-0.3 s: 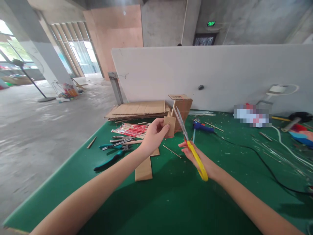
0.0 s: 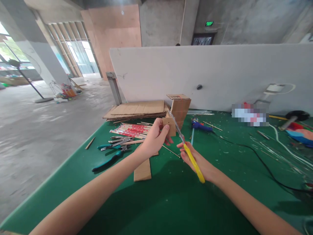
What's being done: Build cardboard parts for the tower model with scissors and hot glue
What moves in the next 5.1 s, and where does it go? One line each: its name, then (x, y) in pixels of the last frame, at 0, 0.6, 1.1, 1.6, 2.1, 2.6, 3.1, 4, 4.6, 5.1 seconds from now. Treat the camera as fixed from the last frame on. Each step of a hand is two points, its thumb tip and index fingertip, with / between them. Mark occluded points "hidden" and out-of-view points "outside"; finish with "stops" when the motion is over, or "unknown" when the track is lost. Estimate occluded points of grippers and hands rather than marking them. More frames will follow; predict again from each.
left hand: (170, 125)/(167, 127) (174, 128)/(166, 132) (173, 127)/(166, 132) (173, 129)/(166, 133) (168, 128)/(161, 132) (169, 127)/(162, 133) (168, 128)/(160, 134) (170, 127)/(165, 132) stops
right hand: (179, 152)/(178, 148) (180, 149)/(182, 150) (178, 150)/(183, 153) (182, 154)/(182, 152) (178, 151)/(183, 154) stops

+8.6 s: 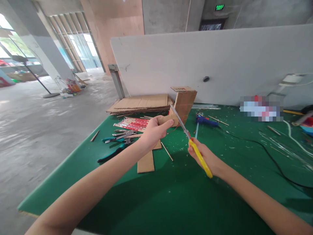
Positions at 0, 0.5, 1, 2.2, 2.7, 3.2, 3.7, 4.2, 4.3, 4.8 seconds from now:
left hand: (175, 120)/(166, 124) (175, 119)/(166, 124) (174, 122)/(169, 125) (174, 121)/(171, 126) (174, 120)/(164, 127) (174, 120)/(165, 128) (174, 119)/(162, 133) (176, 134)/(167, 138) (176, 134)/(170, 135) (173, 131)/(171, 131)

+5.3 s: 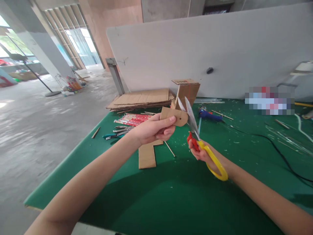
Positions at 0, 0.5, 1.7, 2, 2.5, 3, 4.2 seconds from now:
left hand: (177, 118)/(169, 128) (178, 120)/(168, 130) (178, 120)/(167, 130) (179, 120)/(168, 130) (169, 130)/(167, 128) (165, 129)/(165, 130) (175, 119)/(168, 126)
right hand: (201, 153)/(189, 149) (204, 162)/(187, 150) (201, 160)/(187, 149) (201, 160)/(188, 151) unknown

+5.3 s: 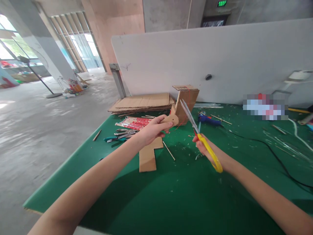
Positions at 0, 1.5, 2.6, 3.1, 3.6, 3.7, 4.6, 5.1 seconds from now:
scissors with yellow and red handles: (199, 136) (194, 141) stops
small cardboard piece with a hole: (170, 121) (174, 122) (176, 123) (177, 123) (175, 123) (176, 123) (172, 124) (171, 122)
left hand: (174, 123)/(170, 123) (180, 124)/(178, 125) (180, 124)/(178, 127) (180, 125)/(181, 127) (177, 124)/(177, 125) (175, 120)/(174, 125) (176, 121)/(172, 128) (176, 122)/(172, 129)
right hand: (197, 142)/(194, 145) (189, 147)/(196, 151) (187, 147)/(192, 150) (190, 146)/(189, 147) (187, 147)/(191, 149) (186, 148)/(191, 150) stops

